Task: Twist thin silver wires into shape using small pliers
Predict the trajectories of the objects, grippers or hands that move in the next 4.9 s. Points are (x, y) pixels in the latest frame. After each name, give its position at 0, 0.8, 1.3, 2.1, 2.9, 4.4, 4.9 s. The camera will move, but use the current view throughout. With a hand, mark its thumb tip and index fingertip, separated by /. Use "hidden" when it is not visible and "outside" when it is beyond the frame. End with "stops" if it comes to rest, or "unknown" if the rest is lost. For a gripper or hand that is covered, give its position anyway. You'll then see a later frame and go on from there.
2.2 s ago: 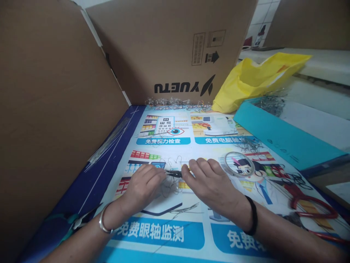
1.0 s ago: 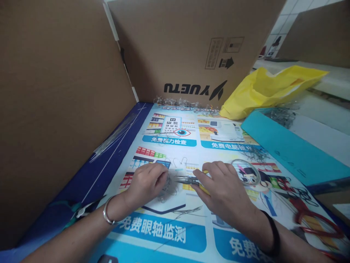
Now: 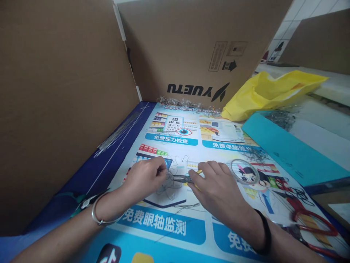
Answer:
yellow-handled needle-nose pliers: (191, 179) (191, 175) (190, 168) (188, 166) (199, 171) (205, 175) (202, 176)
bent silver wire piece: (172, 183) (174, 181) (174, 179) (172, 180) (176, 176) (176, 178) (176, 180)
left hand: (161, 170)/(162, 174) (167, 169)/(168, 172) (167, 168)/(169, 171) (166, 167)/(168, 167) (168, 165)/(169, 167) (167, 162)/(167, 163) (168, 166)/(167, 166)
right hand: (192, 182)/(192, 176) (194, 176)/(194, 173) (194, 169)/(194, 170) (191, 171)/(194, 167) (198, 174)/(197, 169) (207, 178)/(205, 170) (200, 180)/(201, 173)

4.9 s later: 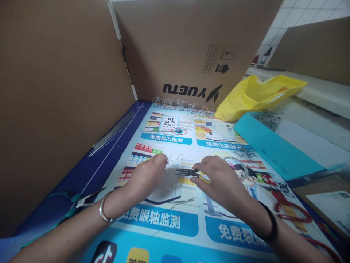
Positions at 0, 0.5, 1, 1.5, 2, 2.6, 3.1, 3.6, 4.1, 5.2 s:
left hand: (163, 164)/(163, 164) (164, 165)/(164, 165) (165, 165)/(165, 167) (163, 165)/(164, 167) (168, 187)/(170, 193) (163, 188)/(171, 188) (162, 183)/(169, 185) (163, 176)/(171, 173) (164, 179)/(170, 181) (163, 169)/(166, 170)
right hand: (194, 176)/(195, 170) (190, 179)/(193, 175) (189, 179)/(193, 177) (189, 178)/(195, 177) (190, 177)/(197, 176) (192, 175)/(197, 174) (193, 172)/(194, 171) (190, 176)/(190, 173) (190, 177)/(189, 175) (167, 185)/(170, 181)

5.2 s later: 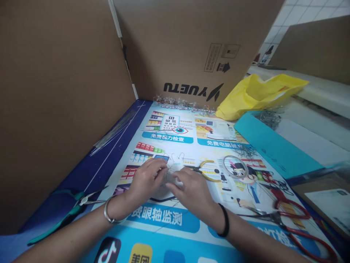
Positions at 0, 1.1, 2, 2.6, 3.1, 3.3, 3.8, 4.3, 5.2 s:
right hand: (169, 183)/(172, 179) (171, 177)/(171, 180) (176, 175)/(177, 178) (175, 172)/(179, 177) (175, 172)/(179, 178) (174, 173)/(179, 179) (174, 174)/(178, 179) (170, 181)/(177, 181) (206, 175)/(201, 161)

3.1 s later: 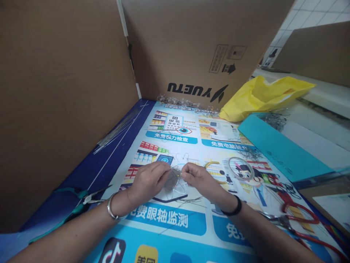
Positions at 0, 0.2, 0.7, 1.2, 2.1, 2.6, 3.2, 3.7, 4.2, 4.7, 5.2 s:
yellow-handled needle-nose pliers: (209, 169) (209, 169) (209, 169) (209, 169) (206, 170) (212, 166) (194, 182) (194, 181) (194, 182) stops
bent silver wire piece: (173, 180) (173, 180) (173, 180) (172, 183) (176, 184) (175, 184) (176, 187) (175, 186) (175, 187) (176, 189) (177, 189)
right hand: (181, 173)/(185, 179) (181, 173)/(185, 179) (181, 174)/(184, 180) (175, 182)/(183, 181) (211, 176)/(206, 162) (212, 170)/(211, 168) (194, 185)/(194, 178) (193, 183)/(194, 177) (192, 185)/(193, 178) (191, 185)/(189, 177) (191, 187)/(192, 183)

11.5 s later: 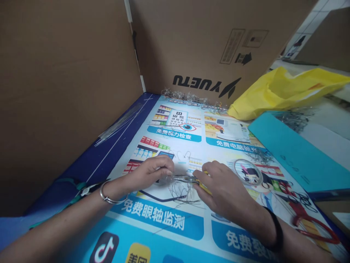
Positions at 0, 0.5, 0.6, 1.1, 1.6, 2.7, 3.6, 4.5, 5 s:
yellow-handled needle-nose pliers: (197, 180) (197, 176) (198, 176) (200, 177) (200, 177) (201, 177) (200, 180) (200, 181) (201, 186)
bent silver wire piece: (180, 188) (185, 182) (185, 180) (185, 179) (183, 178) (187, 182) (188, 188) (188, 190) (186, 196)
left hand: (172, 170)/(172, 176) (176, 167)/(176, 173) (177, 166)/(177, 171) (180, 162)/(182, 166) (176, 163)/(180, 169) (177, 165)/(180, 168) (177, 172)/(185, 179) (180, 172)/(187, 180) (182, 177)/(185, 185)
right hand: (195, 184)/(196, 179) (207, 178)/(198, 172) (209, 179)/(200, 172) (212, 183)/(202, 175) (207, 180)/(201, 171) (199, 178)/(199, 170) (198, 184)/(201, 181) (199, 186)/(201, 183) (198, 192)/(195, 186)

